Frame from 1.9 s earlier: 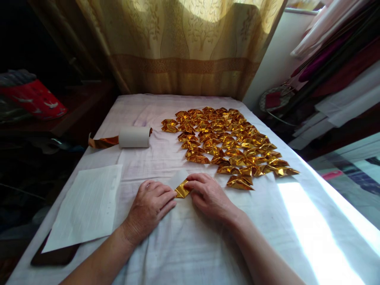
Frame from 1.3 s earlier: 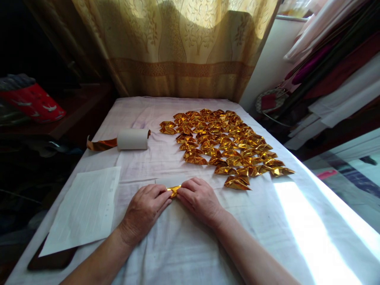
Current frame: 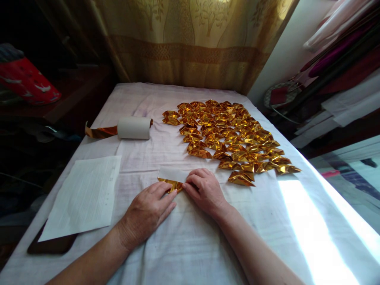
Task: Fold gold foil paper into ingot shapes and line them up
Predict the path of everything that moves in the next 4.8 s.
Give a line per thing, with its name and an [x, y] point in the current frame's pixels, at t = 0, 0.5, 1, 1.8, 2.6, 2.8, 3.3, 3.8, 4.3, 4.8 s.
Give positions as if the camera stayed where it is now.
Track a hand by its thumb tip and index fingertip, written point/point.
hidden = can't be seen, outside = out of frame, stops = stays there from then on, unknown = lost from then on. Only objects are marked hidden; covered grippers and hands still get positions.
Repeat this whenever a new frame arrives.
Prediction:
left hand: [174, 201]/[178, 191] [174, 203]/[178, 190] [175, 203]/[179, 192] [175, 202]/[179, 192] [174, 201]/[179, 192] [174, 200]/[179, 191] [161, 189]/[165, 182] [167, 195]/[168, 187] [168, 191]/[167, 192] [166, 185]/[166, 181]
right hand: [183, 183]/[186, 186] [181, 182]/[187, 186] [182, 182]/[186, 185] [185, 181]/[184, 183] [185, 181]/[183, 182] [184, 183]/[180, 185] [178, 192]/[178, 187] [179, 192]/[180, 187] [182, 187]/[183, 188] [183, 181]/[186, 182]

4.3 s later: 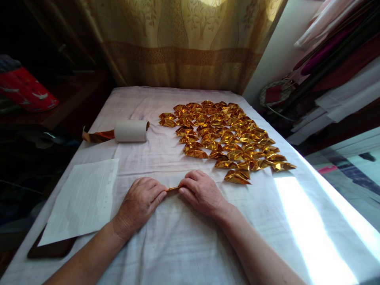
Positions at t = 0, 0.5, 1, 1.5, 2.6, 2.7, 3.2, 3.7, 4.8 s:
gold foil paper sheet: [172, 188] [172, 185] [173, 185] [171, 186] [175, 186] [174, 186] [174, 186] [178, 186] [181, 177]
left hand: [165, 192]/[165, 193] [163, 186]/[164, 182] [163, 187]/[169, 182] [164, 188]/[168, 184] [164, 188]/[169, 183] [162, 188]/[167, 185] [163, 190]/[161, 188] [176, 188]/[178, 182] [176, 184]/[177, 189]
right hand: [179, 188]/[180, 189] [180, 181]/[183, 183] [181, 179]/[180, 181] [172, 201]/[171, 179] [180, 202]/[179, 179] [183, 203]/[182, 181] unknown

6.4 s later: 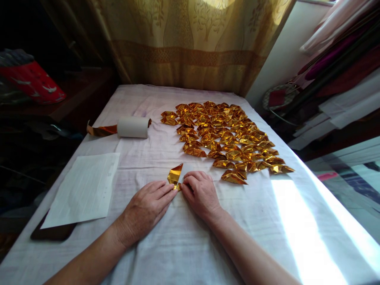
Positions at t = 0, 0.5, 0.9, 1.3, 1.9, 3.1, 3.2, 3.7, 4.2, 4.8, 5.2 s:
left hand: [168, 201]/[178, 192] [169, 200]/[179, 192] [169, 199]/[178, 193] [170, 199]/[178, 193] [172, 199]/[178, 194] [164, 193]/[170, 190] [164, 193]/[171, 190] [166, 196]/[178, 188] [165, 196]/[177, 190] [165, 197]/[177, 191] [162, 198]/[175, 193]
right hand: [182, 183]/[184, 187] [179, 186]/[183, 186] [186, 183]/[183, 184] [181, 185]/[182, 184] [192, 180]/[183, 179] [181, 190]/[176, 189] [183, 188]/[179, 186] [181, 184]/[181, 186] [182, 185]/[184, 183] [184, 181]/[183, 180] [184, 181]/[182, 180]

